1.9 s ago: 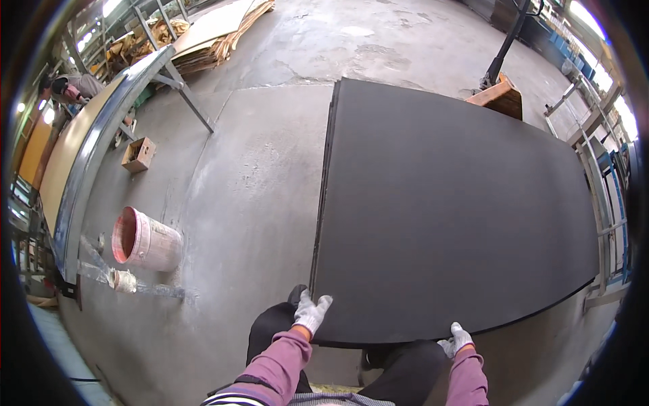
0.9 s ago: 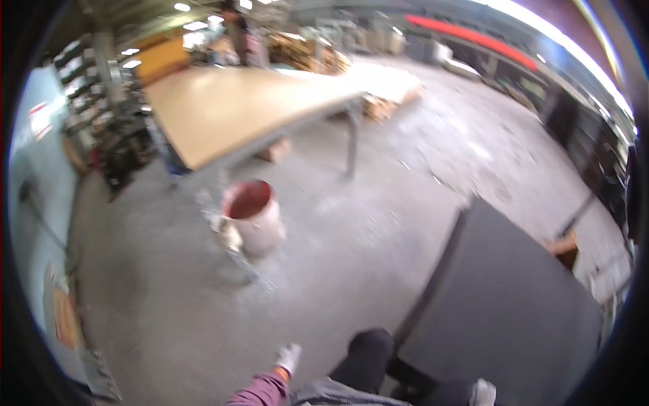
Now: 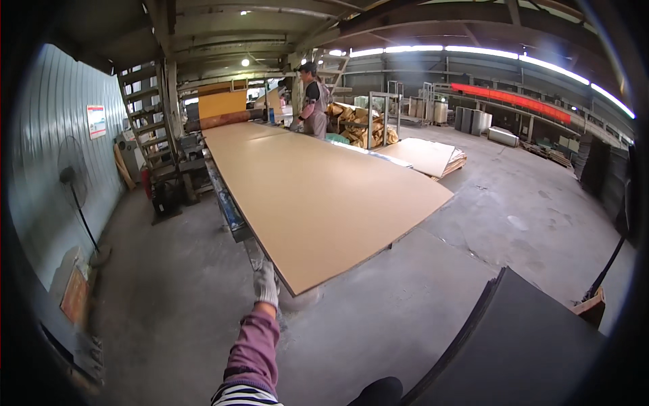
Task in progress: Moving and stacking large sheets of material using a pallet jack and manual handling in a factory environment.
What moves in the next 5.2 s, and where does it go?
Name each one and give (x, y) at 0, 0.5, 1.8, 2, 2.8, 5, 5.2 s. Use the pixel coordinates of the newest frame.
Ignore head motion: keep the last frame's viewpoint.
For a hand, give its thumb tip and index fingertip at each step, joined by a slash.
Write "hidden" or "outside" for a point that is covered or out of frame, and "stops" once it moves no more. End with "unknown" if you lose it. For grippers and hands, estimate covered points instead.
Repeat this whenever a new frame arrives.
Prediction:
large black and tan sheet: (319, 193) (340, 229) hidden (538, 399) (564, 371) (511, 345) (511, 345)
large black and tan sheet: (238, 132) (238, 132) (238, 132) (238, 132) (238, 132) (238, 132) (331, 206)
left hand: (278, 269)/(279, 271) (315, 309)/(312, 310) unknown

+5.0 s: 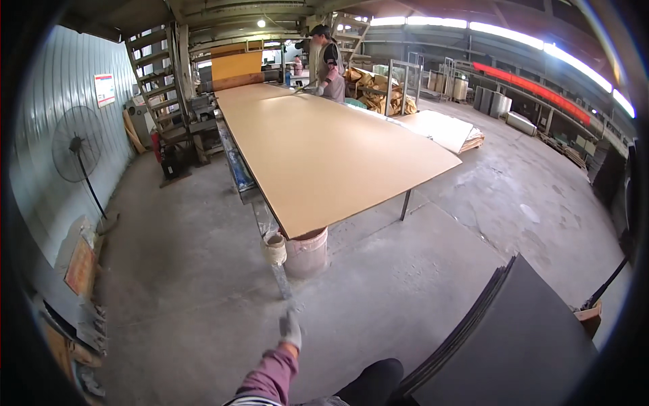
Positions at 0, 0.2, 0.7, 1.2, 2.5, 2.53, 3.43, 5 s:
large black and tan sheet: (330, 152) (320, 164) (351, 203) (403, 231) hidden (552, 392) (546, 388) (542, 350)
left hand: (287, 310)/(286, 315) (257, 232)/(268, 236) (303, 312)/(297, 311) (258, 216)/(264, 212) (351, 307)/(351, 295) (371, 323)/(371, 311) (401, 373)/(395, 355) (417, 378)/(402, 363)

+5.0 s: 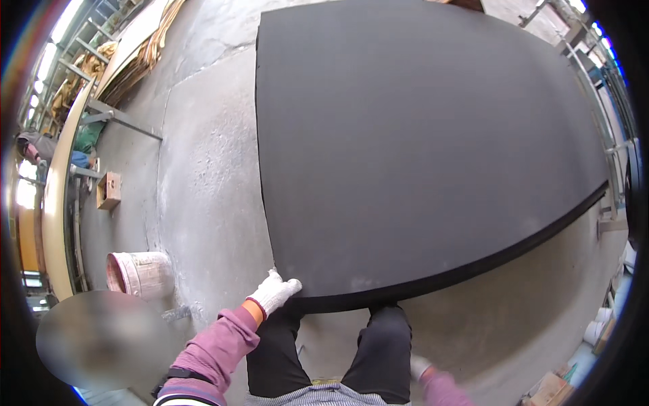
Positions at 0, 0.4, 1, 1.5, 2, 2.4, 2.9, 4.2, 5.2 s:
large black and tan sheet: (426, 142) (401, 157) (471, 108) (471, 108) (471, 108) hidden hidden hidden hidden
large black and tan sheet: (59, 193) (59, 193) (82, 267) (118, 242) (96, 228) (592, 177) (438, 269) (479, 134) (435, 116)
left hand: (298, 285)/(273, 277) (303, 291)/(272, 279) (163, 346)/(168, 331) (204, 325)/(203, 326) (180, 326)/(192, 270) (156, 361)/(118, 286) unknown
right hand: (407, 351)/(405, 354) (394, 380)/(393, 383) (480, 315)/(482, 319) (426, 342)/(425, 335) (321, 405)/(319, 369) (367, 395)/(344, 376) (392, 397)/(366, 393) (495, 220)/(480, 229) (482, 268)/(483, 267)

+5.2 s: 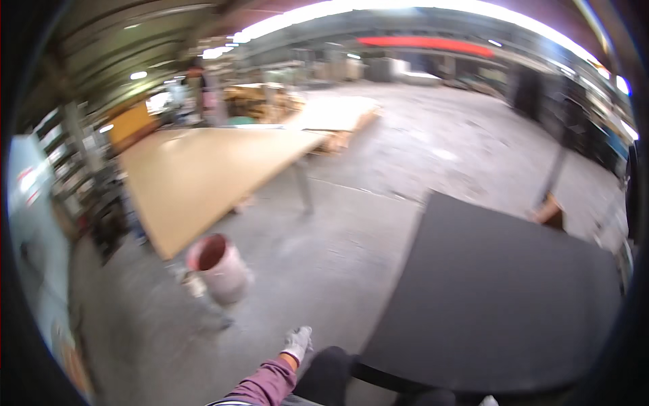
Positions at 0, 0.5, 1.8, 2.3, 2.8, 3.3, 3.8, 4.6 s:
large black and tan sheet: (208, 173) (172, 198) (536, 128) hidden hidden (552, 304) (398, 307) (398, 307)
left hand: (304, 329)/(305, 336) (168, 268)/(176, 276) (492, 345)/(513, 327) (236, 285)/(245, 270) unknown
right hand: (487, 395)/(486, 397) (440, 394)/(440, 402) (436, 400)/(431, 390) outside outside (486, 378)/(485, 383) (466, 383)/(464, 387) (444, 389)/(439, 396)

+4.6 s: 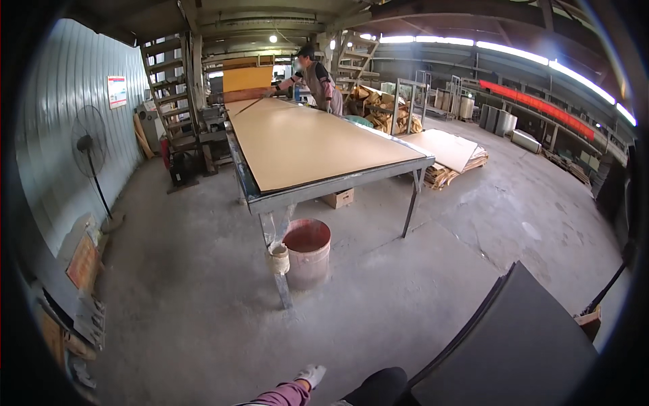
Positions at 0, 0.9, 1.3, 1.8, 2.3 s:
large black and tan sheet: (309, 142) (309, 142) (355, 203) (414, 234) (606, 294)
left hand: (324, 368)/(320, 374) (271, 245)/(279, 249) (294, 262)/(296, 264) (334, 326)/(328, 318) outside

